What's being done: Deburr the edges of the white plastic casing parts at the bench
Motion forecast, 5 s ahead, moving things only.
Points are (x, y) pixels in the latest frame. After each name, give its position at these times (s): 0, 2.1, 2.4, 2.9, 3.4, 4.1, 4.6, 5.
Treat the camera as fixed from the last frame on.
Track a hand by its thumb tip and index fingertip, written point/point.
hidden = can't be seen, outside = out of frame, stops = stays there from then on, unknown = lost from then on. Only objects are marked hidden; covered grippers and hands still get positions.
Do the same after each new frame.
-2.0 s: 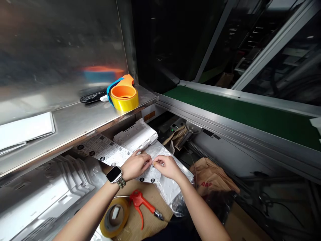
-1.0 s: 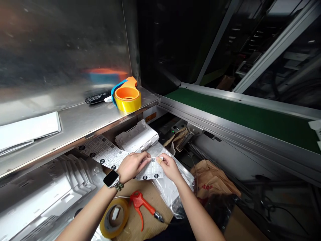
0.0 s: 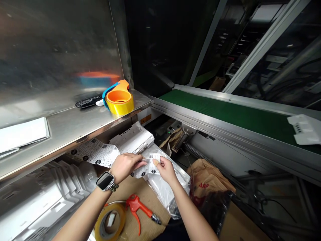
printed label: (148, 166) outside outside outside outside (217, 235) hidden hidden
long sheet of printed labels: (98, 153) (94, 164) stops
right hand: (154, 159)/(155, 163) outside outside outside outside (222, 229)/(216, 223) outside outside/(184, 235)

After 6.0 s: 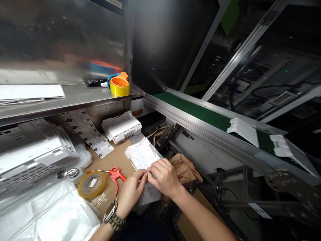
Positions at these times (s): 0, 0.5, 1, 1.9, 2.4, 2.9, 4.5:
small clear self-seal pouch: (149, 193) (148, 181) (140, 180) hidden hidden (159, 166) (177, 201)
thin white backing strip: hidden (168, 161) (166, 151) (163, 142) hidden hidden hidden
large clear plastic liner bag: (212, 228) (212, 228) (212, 228) (212, 228) (212, 228) (212, 228) (197, 210)
left hand: (148, 174)/(151, 174) (137, 167)/(139, 171) (140, 173)/(143, 161) unknown
right hand: (149, 172)/(147, 175) (182, 152)/(181, 157) (141, 172)/(139, 173) (163, 139)/(162, 141) (147, 139)/(147, 140) (169, 165)/(167, 165) (193, 214)/(196, 214)

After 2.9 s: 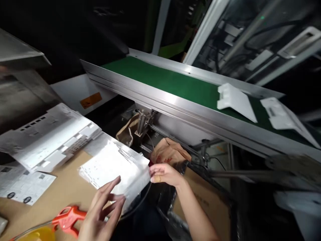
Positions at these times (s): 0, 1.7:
small clear self-seal pouch: (134, 186) (169, 181)
large clear plastic liner bag: (201, 204) (184, 188)
left hand: (128, 203)/(124, 183) (165, 177)/(165, 178)
right hand: (150, 177)/(148, 172) (186, 200)/(189, 199)

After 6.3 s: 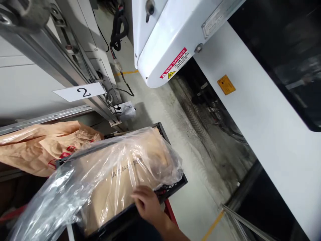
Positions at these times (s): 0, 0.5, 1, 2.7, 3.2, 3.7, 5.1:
large clear plastic liner bag: (113, 179) (121, 178) (122, 183) (132, 172) (120, 175) (122, 175) (134, 176)
right hand: (139, 193)/(132, 191) (171, 152)/(173, 145) (210, 185)/(213, 158) (146, 159)/(144, 158) (125, 163)/(123, 159) (133, 168)/(137, 172) (150, 156)/(153, 156)

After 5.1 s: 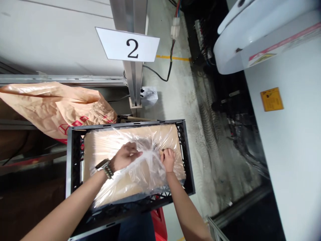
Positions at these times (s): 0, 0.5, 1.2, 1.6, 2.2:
large clear plastic liner bag: (140, 166) (141, 161) (141, 163) (139, 162) (136, 160)
left hand: (143, 153)/(137, 156) (158, 150)/(157, 149) (154, 152)/(154, 151) (155, 153)/(152, 153) (150, 145)/(149, 144)
right hand: (159, 151)/(162, 152) (162, 146)/(165, 153) (158, 151)/(159, 157) (156, 148)/(151, 146) (151, 146)/(153, 146)

